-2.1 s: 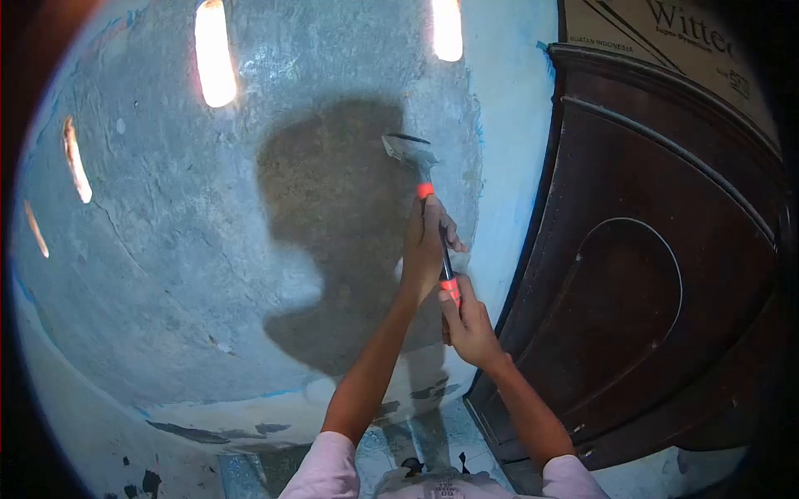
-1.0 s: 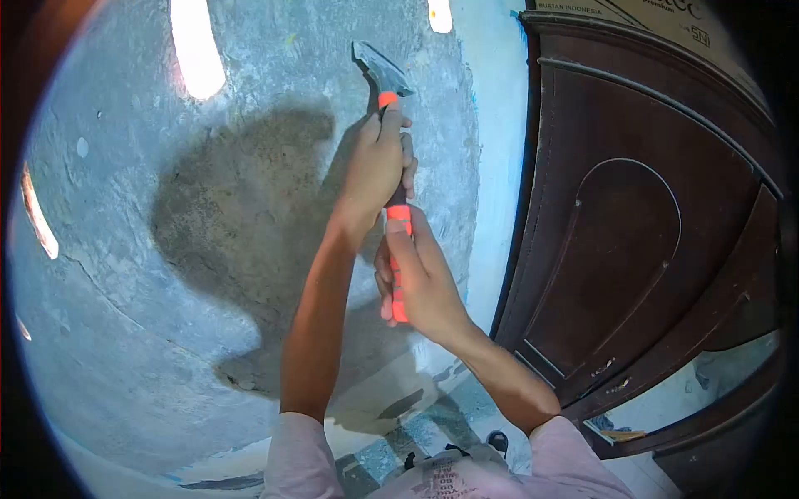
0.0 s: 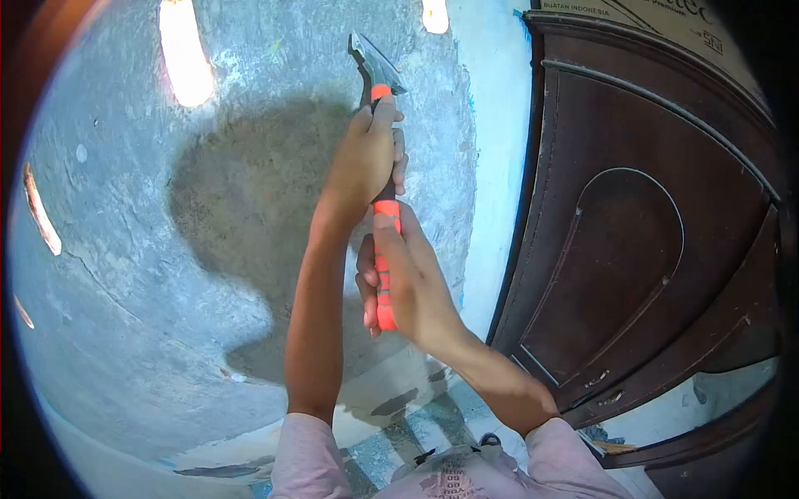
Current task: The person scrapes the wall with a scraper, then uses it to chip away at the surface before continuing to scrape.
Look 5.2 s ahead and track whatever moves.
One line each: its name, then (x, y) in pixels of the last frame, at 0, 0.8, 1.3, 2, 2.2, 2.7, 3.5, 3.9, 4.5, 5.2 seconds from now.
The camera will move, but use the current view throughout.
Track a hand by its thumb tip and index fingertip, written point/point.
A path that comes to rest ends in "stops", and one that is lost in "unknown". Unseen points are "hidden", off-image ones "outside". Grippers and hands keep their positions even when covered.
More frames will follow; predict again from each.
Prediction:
orange and black handled scraper: (385, 175) (397, 195) (495, 174) (494, 158) (492, 146) (492, 160) (490, 187) (480, 188) (484, 139) (489, 136)
left hand: (389, 102)/(401, 127) (383, 132)/(397, 151) (482, 116)/(491, 128) (474, 110)/(489, 122) (470, 94)/(483, 107) (471, 109)/(484, 122) (475, 136)/(489, 149) (471, 133)/(482, 146) (470, 93)/(485, 105) (475, 87)/(484, 99)
right hand: (384, 216)/(363, 221) (412, 294)/(421, 221) (522, 248)/(518, 205) (522, 212)/(521, 175) (518, 201)/(516, 163) (520, 215)/(519, 176) (510, 240)/(512, 205) (494, 242)/(496, 208) (500, 190)/(490, 170) (510, 184)/(498, 166)

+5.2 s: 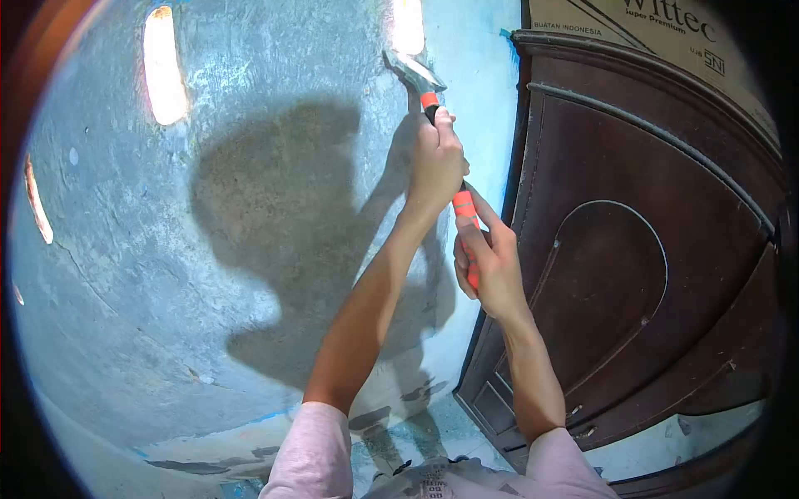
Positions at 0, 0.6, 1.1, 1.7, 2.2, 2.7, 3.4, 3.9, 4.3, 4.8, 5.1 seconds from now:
orange and black handled scraper: (451, 165) (449, 189) (455, 166) (451, 192) (455, 175) (458, 176) (456, 157) (447, 154) (449, 146) (448, 176) (447, 142)
left hand: (439, 112)/(453, 124) (438, 134)/(453, 148) (445, 112)/(457, 123) (440, 136)/(454, 151) (446, 119)/(461, 136) (444, 124)/(459, 143) (443, 98)/(456, 119) (437, 99)/(453, 118) (437, 89)/(447, 109) (437, 120)/(452, 133) (433, 85)/(448, 108)
right hand: (463, 218)/(459, 196) (462, 245)/(460, 216) (469, 219)/(460, 197) (462, 245)/(455, 220) (470, 227)/(459, 203) (475, 230)/(466, 205) (468, 210)/(460, 191) (457, 206)/(452, 187) (457, 198)/(450, 176) (457, 230)/(456, 207) (457, 194)/(451, 175)

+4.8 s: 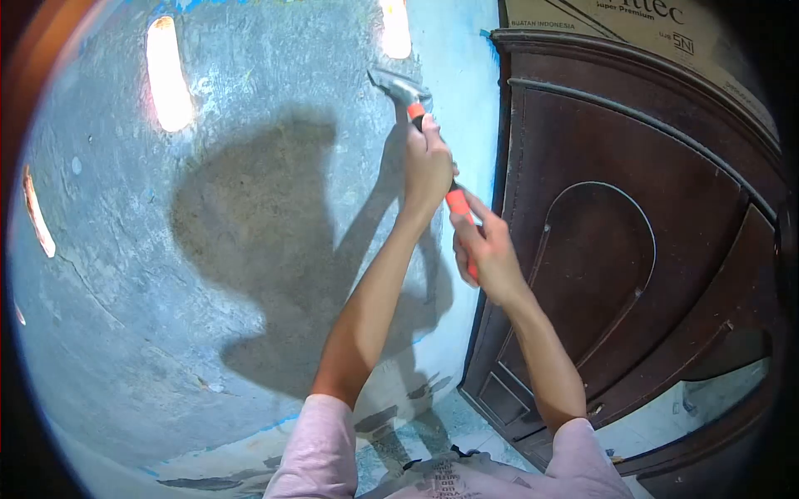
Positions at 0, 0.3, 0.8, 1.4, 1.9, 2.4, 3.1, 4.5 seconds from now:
orange and black handled scraper: (442, 167) (439, 136) (433, 161) (439, 129) (440, 149) (440, 155) (439, 150) (445, 159)
left hand: (429, 117)/(442, 129) (423, 86)/(438, 105) (425, 108)/(433, 125) (424, 79)/(436, 100) (426, 101)/(440, 118) (430, 106)/(441, 125) (425, 99)/(439, 122) (433, 108)/(444, 135)
right hand: (455, 214)/(451, 195) (453, 180)/(445, 165) (439, 207)/(436, 186) (450, 173)/(445, 159) (452, 197)/(444, 179) (452, 198)/(437, 200) (458, 191)/(438, 192) (462, 200)/(440, 200)

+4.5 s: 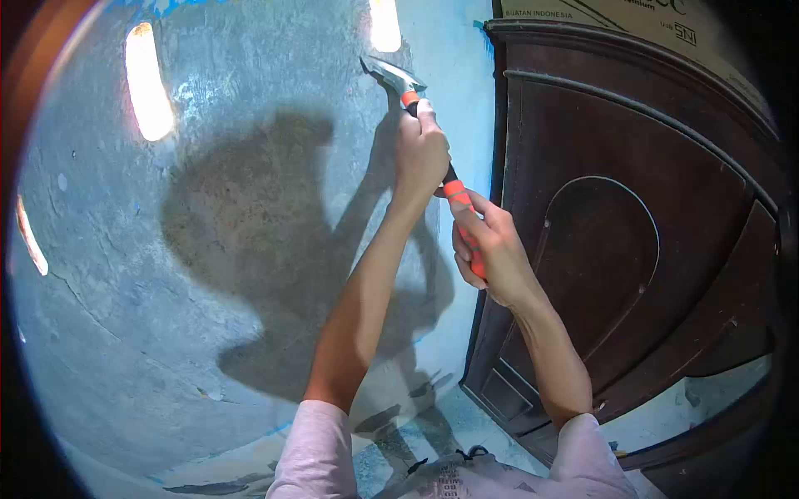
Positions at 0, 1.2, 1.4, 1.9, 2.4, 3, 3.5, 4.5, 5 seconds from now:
orange and black handled scraper: (439, 157) (441, 130) (440, 157) (443, 126) (444, 137) (451, 151) (447, 168) (438, 183) (439, 151)
left hand: (425, 104)/(438, 131) (422, 80)/(427, 99) (431, 102)/(440, 127) (426, 73)/(425, 91) (423, 82)/(436, 111) (430, 98)/(446, 130) (431, 116)/(445, 143) (426, 131)/(428, 145) (428, 94)/(424, 109)
right hand: (458, 202)/(435, 201) (459, 172)/(436, 174) (458, 200)/(439, 198) (466, 169)/(441, 173) (467, 181)/(443, 184) (475, 195)/(449, 195) (469, 214)/(450, 211) (454, 223)/(435, 218) (457, 194)/(438, 192)

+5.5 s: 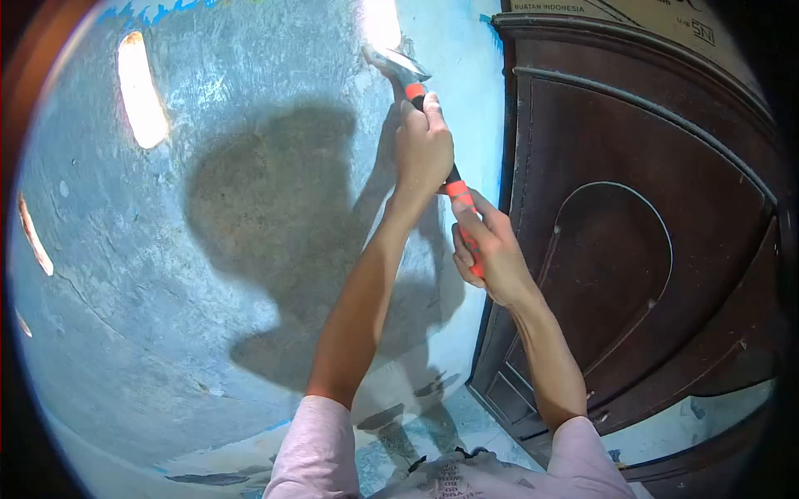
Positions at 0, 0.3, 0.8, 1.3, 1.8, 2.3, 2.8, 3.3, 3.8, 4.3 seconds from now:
orange and black handled scraper: (443, 156) (442, 152) (442, 135) (440, 159) (442, 171) (441, 135) (439, 128) (439, 156) (442, 153) (431, 275)
left hand: (428, 99)/(432, 123) (427, 90)/(431, 112) (430, 77)/(426, 93) (432, 102)/(436, 128) (441, 117)/(439, 135) (433, 81)/(429, 98) (424, 66)/(415, 85) (435, 96)/(434, 124) (427, 92)/(439, 124) (424, 238)/(433, 250)
right hand: (461, 202)/(440, 200) (459, 197)/(437, 198) (458, 180)/(437, 182) (456, 206)/(437, 203) (454, 217)/(436, 212) (459, 180)/(440, 183) (455, 172)/(432, 175) (453, 204)/(437, 200) (462, 200)/(442, 199) (443, 321)/(431, 319)

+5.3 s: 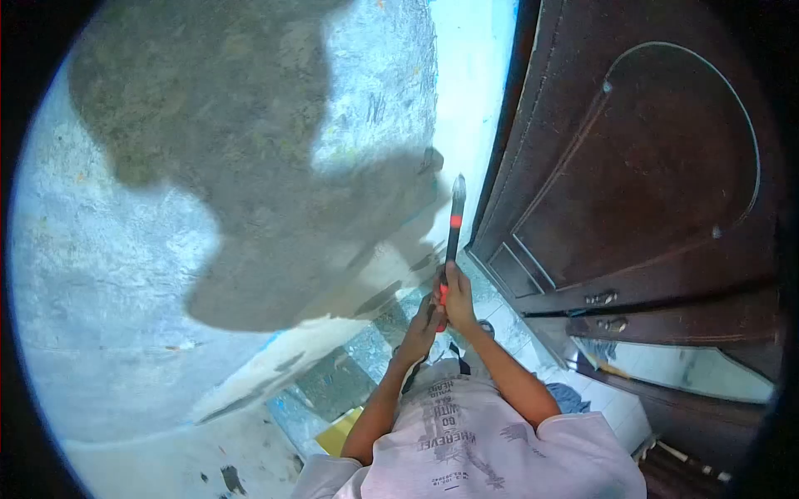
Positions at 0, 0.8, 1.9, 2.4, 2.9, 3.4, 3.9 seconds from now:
orange and black handled scraper: (452, 247) (401, 263) (404, 271) (400, 273) (411, 274) (412, 265) (406, 274)
left hand: (439, 305)/(440, 293) (393, 317)/(392, 302) (404, 318)/(406, 321) (398, 319)/(399, 322) (413, 318)/(417, 320) (409, 304)/(409, 307) (405, 310)/(406, 315)
right hand: (453, 264)/(436, 279) (414, 218)/(398, 221) (412, 220)/(400, 236) (412, 225)/(397, 235) (413, 222)/(405, 240) (421, 211)/(410, 229) (414, 217)/(406, 236)

